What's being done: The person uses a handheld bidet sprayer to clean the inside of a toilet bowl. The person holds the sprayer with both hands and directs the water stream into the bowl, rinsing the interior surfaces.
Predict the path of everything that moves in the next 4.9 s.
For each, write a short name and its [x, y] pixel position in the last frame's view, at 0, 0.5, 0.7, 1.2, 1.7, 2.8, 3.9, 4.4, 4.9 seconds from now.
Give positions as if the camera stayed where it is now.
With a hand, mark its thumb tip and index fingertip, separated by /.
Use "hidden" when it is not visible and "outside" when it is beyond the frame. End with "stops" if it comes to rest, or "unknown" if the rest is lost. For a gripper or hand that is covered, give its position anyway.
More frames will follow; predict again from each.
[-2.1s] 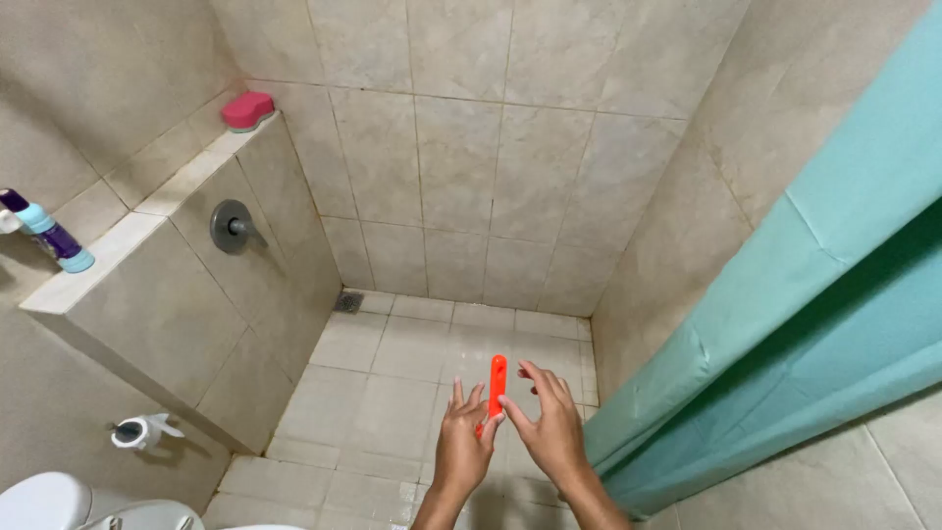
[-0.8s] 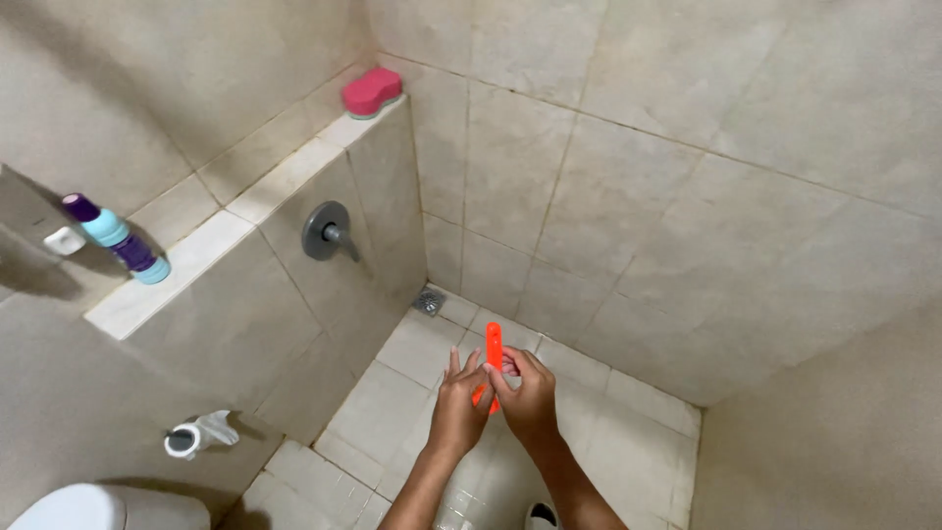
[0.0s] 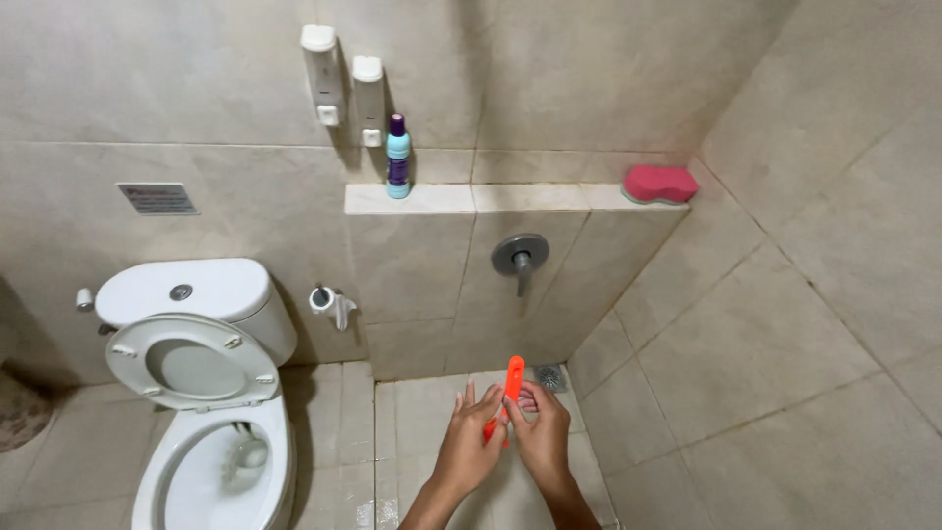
orange toilet brush: [509, 397] [453, 355] [444, 343] [444, 336] [435, 346] [379, 397] [366, 385] [387, 386] [387, 386]
left hand: [500, 423]/[500, 388] [455, 381]/[445, 347] [447, 375]/[437, 342] [451, 367]/[435, 337] [448, 366]/[426, 347] [388, 412]/[376, 399] [377, 402]/[362, 389] [387, 406]/[367, 393] [410, 393]/[379, 364]
right hand: [508, 399]/[518, 382] [453, 358]/[459, 343] [445, 351]/[449, 335] [447, 340]/[445, 330] [439, 353]/[436, 348] [384, 400]/[383, 396] [374, 394]/[376, 386] [387, 406]/[385, 387] [409, 387]/[401, 357]

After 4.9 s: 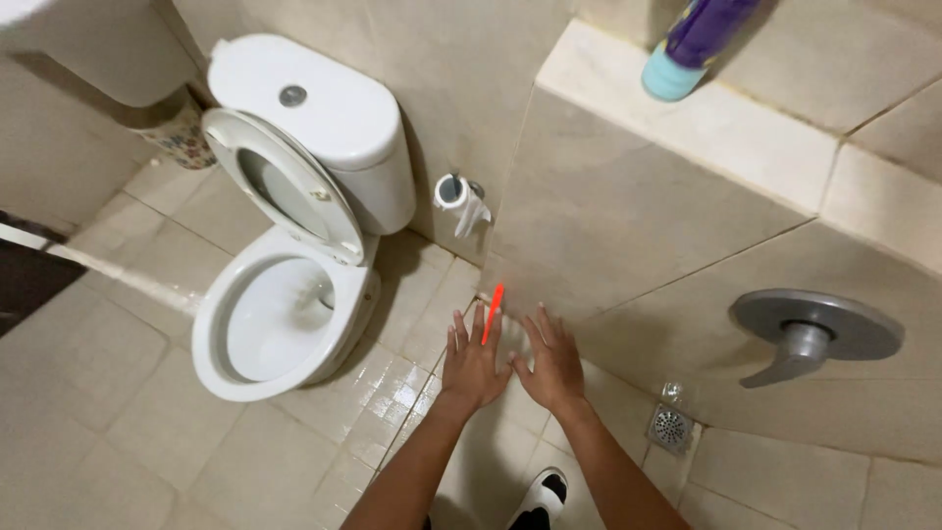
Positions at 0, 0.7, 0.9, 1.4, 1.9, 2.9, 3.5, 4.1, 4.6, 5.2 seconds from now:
white handheld bidet sprayer: [233, 41] [233, 41] [233, 41] [233, 41] [233, 41] [233, 41] [233, 41] [233, 41] [253, 56] [263, 66]
left hand: [509, 365]/[494, 308] [530, 349]/[496, 272] [521, 326]/[472, 254] [447, 308]/[377, 245] [367, 293]/[285, 242] [210, 165]/[145, 125] [207, 114]/[164, 93] [229, 31]/[213, 44] [250, 51]/[242, 60] [259, 62]/[244, 63]
right hand: [513, 356]/[525, 315] [564, 344]/[577, 273] [563, 324]/[567, 248] [511, 265]/[499, 184] [448, 227]/[425, 149] [287, 103]/[270, 38] [253, 63]/[237, 22] [246, 22]/outside [256, 48]/[242, 52] [265, 56]/[258, 62]

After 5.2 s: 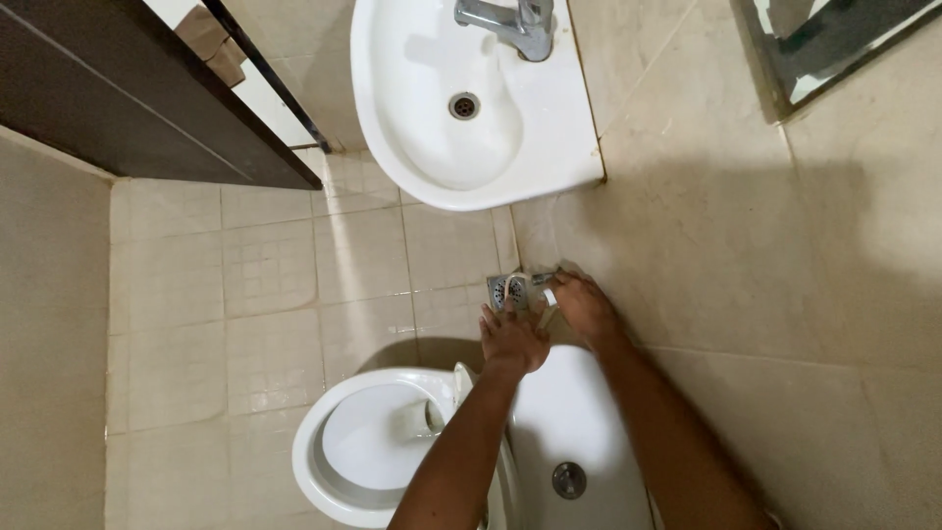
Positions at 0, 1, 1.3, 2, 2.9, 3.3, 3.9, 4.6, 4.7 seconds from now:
white handheld bidet sprayer: [551, 297] [476, 332] [398, 414] [280, 525] outside outside outside outside outside
left hand: [546, 331]/[538, 298] [463, 381]/[447, 322] [398, 470]/[355, 398] outside/[227, 489] outside outside outside outside outside
right hand: [561, 293]/[552, 282] [473, 346]/[480, 319] [390, 428]/[402, 402] outside/[274, 522] outside outside outside outside outside

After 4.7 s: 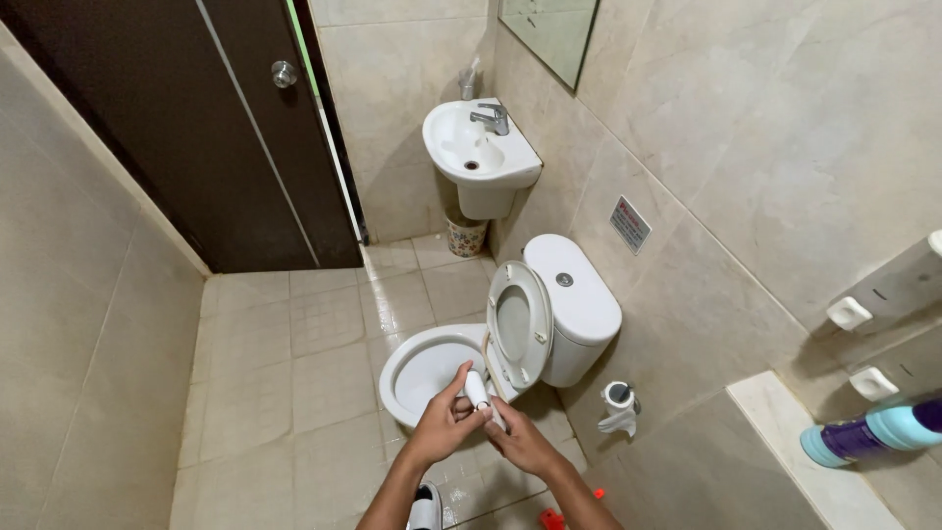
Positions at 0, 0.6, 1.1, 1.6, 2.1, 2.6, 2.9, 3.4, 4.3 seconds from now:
white handheld bidet sprayer: [480, 396] [496, 390] [509, 391] [517, 395] [533, 395] [556, 390] [562, 390] [557, 393] [548, 407]
left hand: [486, 413]/[468, 361] [501, 403]/[490, 351] [510, 404]/[499, 358] [524, 401]/[514, 377] [544, 402]/[531, 379] [569, 397]/[554, 375] [575, 397]/[558, 374] [571, 399]/[554, 376] [559, 411]/[542, 387]
right hand: [481, 421]/[476, 400] [498, 429]/[490, 413] [509, 424]/[500, 408] [516, 420]/[511, 412] [532, 420]/[524, 415] [552, 411]/[543, 416] [559, 410]/[548, 417] [556, 412]/[544, 422] [546, 434]/[540, 434]

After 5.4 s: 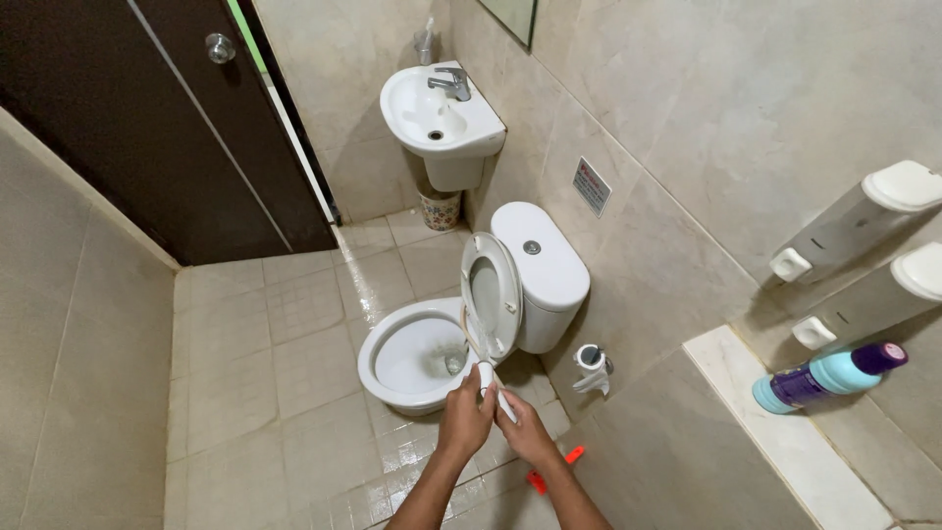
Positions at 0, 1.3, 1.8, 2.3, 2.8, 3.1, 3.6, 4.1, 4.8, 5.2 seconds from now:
white handheld bidet sprayer: [490, 383] [447, 382] [442, 386] [450, 388] [454, 386] [446, 386] [439, 391] [437, 394] [440, 390] [450, 377]
left hand: [493, 384]/[474, 364] [444, 377]/[439, 360] [438, 380]/[434, 366] [447, 381]/[445, 374] [452, 381]/[451, 373] [444, 381]/[442, 373] [435, 386]/[433, 375] [433, 390]/[432, 378] [435, 387]/[432, 372] [445, 377]/[442, 358]
right hand: [493, 406]/[490, 388] [446, 400]/[447, 401] [438, 402]/[439, 404] [447, 406]/[447, 409] [450, 403]/[448, 402] [444, 406]/[446, 406] [438, 410]/[439, 412] [435, 413]/[439, 414] [437, 410]/[439, 408] [447, 399]/[449, 392]

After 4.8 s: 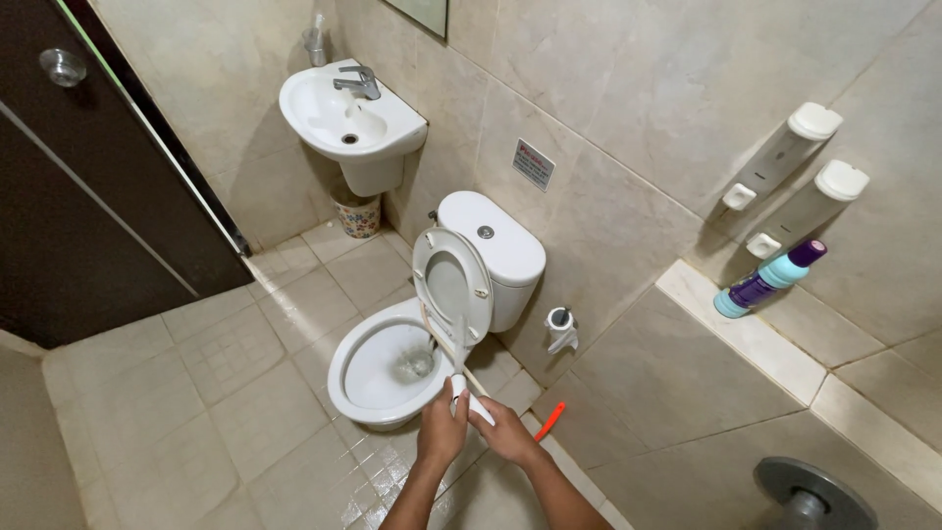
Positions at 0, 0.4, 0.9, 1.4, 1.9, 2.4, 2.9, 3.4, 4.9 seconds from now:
white handheld bidet sprayer: [465, 392] [473, 376] [472, 359] [465, 352] [447, 347] [437, 358] [432, 376] [440, 384] [456, 364]
left hand: [464, 390]/[451, 376] [474, 377]/[460, 359] [472, 361]/[460, 341] [464, 352]/[448, 335] [446, 347]/[432, 332] [436, 358]/[423, 344] [431, 374]/[417, 363] [438, 382]/[426, 370] [453, 365]/[443, 345]
right hand: [468, 412]/[466, 411] [476, 398]/[473, 391] [474, 381]/[470, 372] [467, 373]/[464, 363] [452, 369]/[448, 356] [443, 378]/[437, 369] [438, 395]/[436, 390] [444, 402]/[443, 397] [458, 387]/[458, 378]

